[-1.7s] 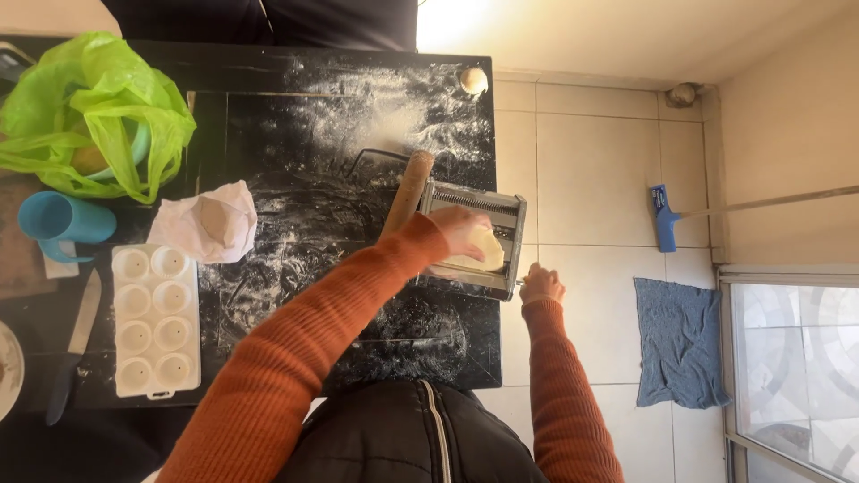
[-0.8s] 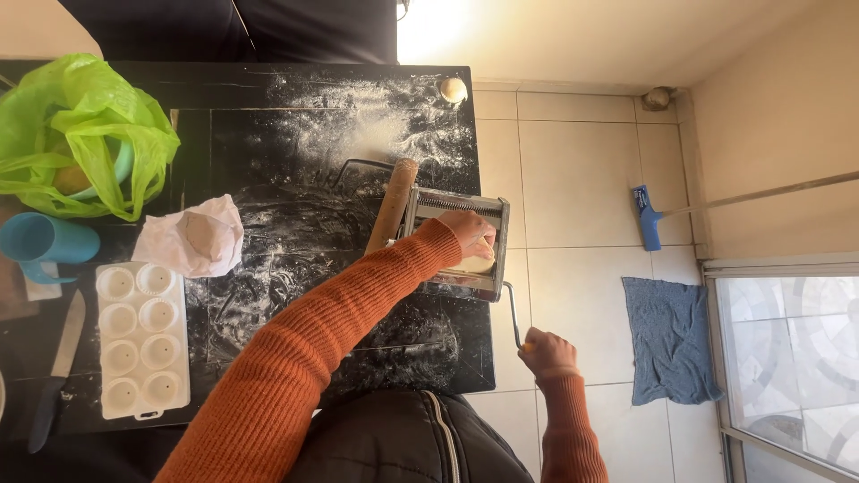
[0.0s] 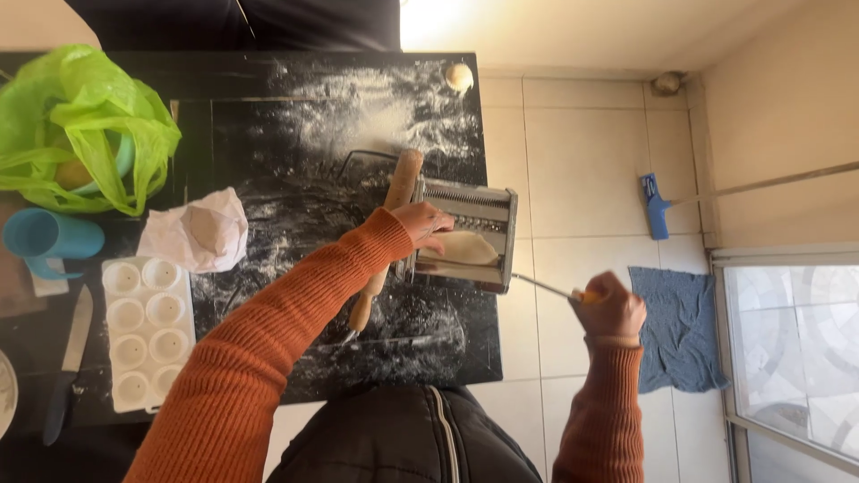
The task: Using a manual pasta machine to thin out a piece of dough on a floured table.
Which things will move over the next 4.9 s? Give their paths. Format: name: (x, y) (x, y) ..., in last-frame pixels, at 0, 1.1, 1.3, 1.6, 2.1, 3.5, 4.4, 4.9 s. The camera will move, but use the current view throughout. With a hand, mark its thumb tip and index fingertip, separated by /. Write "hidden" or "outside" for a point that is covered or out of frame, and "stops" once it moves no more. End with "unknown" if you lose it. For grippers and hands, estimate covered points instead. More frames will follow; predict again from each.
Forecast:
flat piece of dough: (464, 248) (479, 263) (476, 258) (465, 261) (467, 259) (455, 265) (455, 265) (432, 292)
crank with orange handle: (580, 297) (558, 220) (545, 219) (537, 250) (527, 300) (573, 236) (524, 331) (575, 325)
left hand: (445, 254)/(447, 231) (493, 258)/(481, 248) (490, 263)/(481, 248) (442, 255)/(444, 242) (448, 255)/(441, 248) (412, 248)/(414, 229) (442, 301)/(412, 285) (435, 287)/(404, 278)
right hand: (581, 289)/(594, 293) (571, 213)/(568, 216) (556, 214)/(554, 216) (540, 247)/(541, 249) (524, 302)/(529, 309) (572, 237)/(578, 229) (520, 338)/(525, 328) (561, 319)/(575, 316)

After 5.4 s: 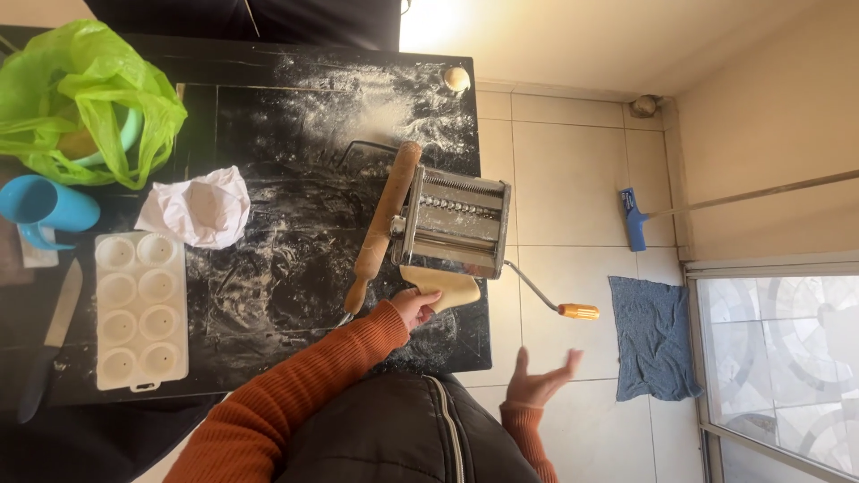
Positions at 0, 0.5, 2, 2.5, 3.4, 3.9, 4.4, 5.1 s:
flat piece of dough: (443, 284) (439, 300) (459, 318) (436, 306) stops
left hand: (439, 293)/(436, 298) (443, 317)/(447, 319) (440, 305)/(432, 294) (394, 302)/(382, 286) (413, 219)/(416, 231) (403, 213)/(406, 235) (402, 209)/(412, 220) (412, 217)/(411, 208)
right hand: (524, 348)/(576, 348) (480, 305)/(457, 298) (475, 323)/(472, 310) (467, 307)/(469, 302) (474, 223)/(480, 223) (490, 221)/(489, 221) (492, 218)/(488, 218) (482, 220)/(484, 221)

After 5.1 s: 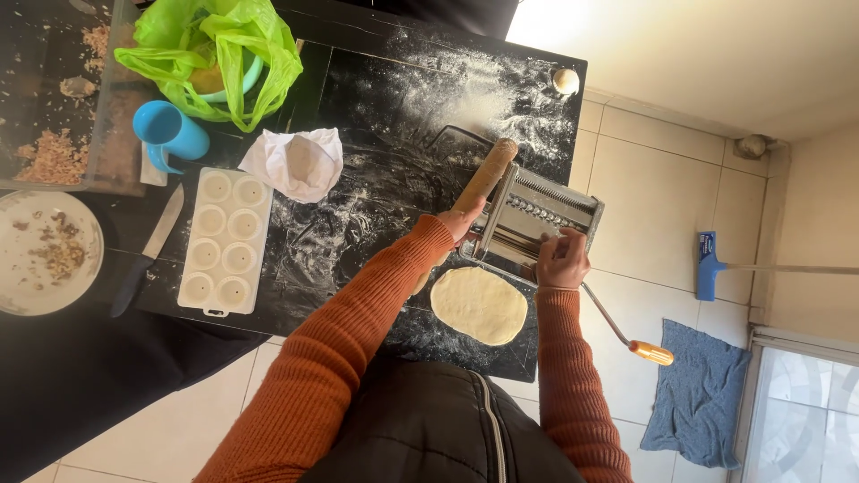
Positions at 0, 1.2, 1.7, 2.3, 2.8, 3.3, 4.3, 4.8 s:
flat piece of dough: (479, 305) (479, 305) (479, 305) (487, 307) (489, 315) (540, 284) (563, 227) (561, 227)
left hand: (481, 211)/(481, 201) (482, 204)/(484, 218) (484, 207)/(475, 226) (459, 310)/(455, 266) (462, 301)/(456, 300) (562, 298)/(550, 281) (571, 217)/(581, 216) (570, 215)/(572, 208)
right hand: (558, 232)/(560, 233) (559, 233)/(560, 233) (559, 234)/(559, 234) (521, 317)/(539, 309) (503, 325)/(528, 306) (553, 279)/(549, 267) (584, 233)/(581, 230) (650, 346)/(661, 329)

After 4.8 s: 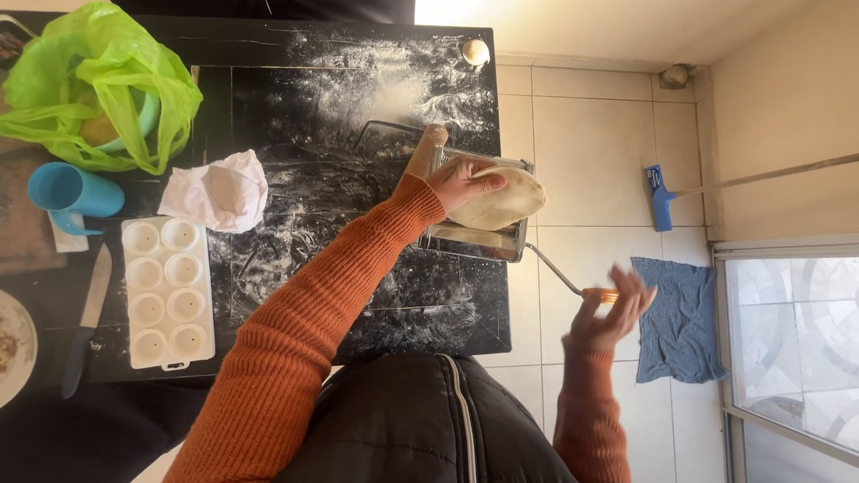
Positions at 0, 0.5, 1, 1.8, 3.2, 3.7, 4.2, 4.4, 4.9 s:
flat piece of dough: (497, 197) (491, 197) (489, 197) (486, 195) (485, 200) (484, 201) stops
crank with orange handle: (591, 294) (587, 243) (565, 194) (527, 290) (587, 227) (565, 199) (534, 237) (528, 263) (535, 309)
left hand: (503, 184)/(505, 176) (494, 185)/(504, 179) (492, 183)/(499, 178) (491, 179)/(497, 176) (488, 178)/(496, 172) (488, 176)/(493, 172) (482, 184)/(487, 184) (483, 182)/(487, 180) (476, 176)/(466, 192)
right hand: (605, 291)/(609, 273) (589, 230)/(598, 233) (574, 189)/(574, 188) (525, 292)/(530, 298) (601, 222)/(598, 228) (577, 192)/(575, 209) (542, 236)/(539, 241) (529, 267)/(529, 268) (534, 310)/(537, 316)

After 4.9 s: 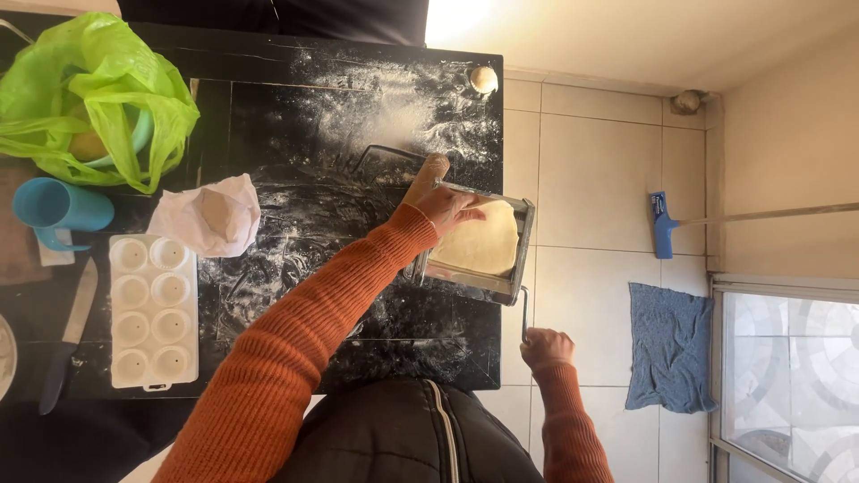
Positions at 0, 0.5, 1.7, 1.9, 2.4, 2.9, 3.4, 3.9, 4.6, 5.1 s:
crank with orange handle: (530, 338) (566, 349) (587, 252) (589, 239) (573, 221) (559, 228) (527, 275) (519, 327) (547, 353) (574, 322)
left hand: (476, 206)/(465, 221) (472, 199)/(473, 213) (471, 237)/(459, 214) (464, 248)/(443, 223) (484, 226)/(460, 205) (481, 210)/(463, 199) (475, 221)/(451, 214) (472, 223)/(445, 217) (468, 220)/(448, 216) (470, 226)/(437, 216)
right hand: (528, 340)/(531, 347) (576, 334)/(573, 354) (608, 246)/(601, 256) (607, 234)/(601, 245) (588, 214)/(582, 230) (571, 220)/(565, 235) (523, 268)/(527, 281) (513, 326)/(521, 334) (555, 339)/(554, 361) (594, 304)/(582, 318)

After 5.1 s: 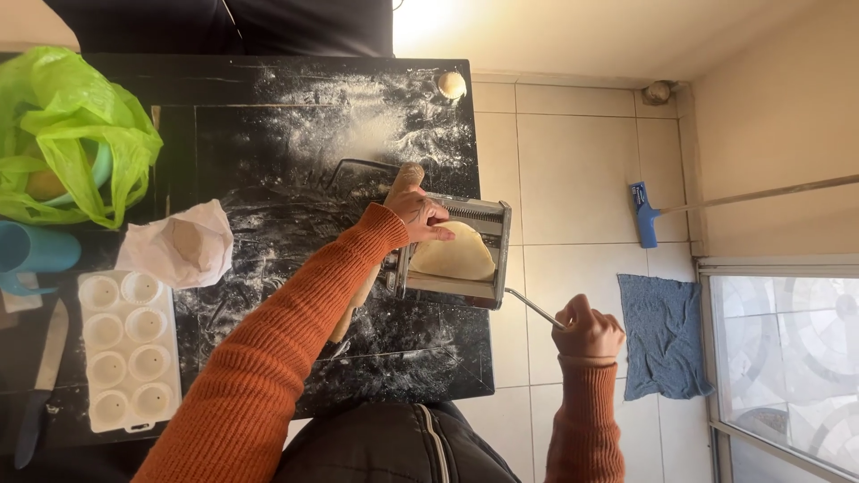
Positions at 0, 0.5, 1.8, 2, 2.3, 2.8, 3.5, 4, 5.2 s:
crank with orange handle: (565, 326) (568, 268) (537, 231) (530, 242) (521, 271) (505, 305) (503, 344) (517, 372) (562, 325)
left hand: (455, 237)/(422, 229) (459, 238)/(429, 232) (474, 248)/(448, 240) (449, 259)/(435, 243) (444, 264)/(442, 244) (470, 255)/(463, 239) (469, 247)/(453, 238) (480, 207)/(476, 198) (474, 207)/(473, 197)
right hand: (584, 307)/(572, 322) (583, 249)/(583, 259) (533, 222)/(542, 232) (535, 237)/(539, 243) (521, 273)/(521, 272) (501, 308)/(500, 304) (501, 350)/(503, 352) (515, 370)/(523, 382) (584, 307)/(578, 309)

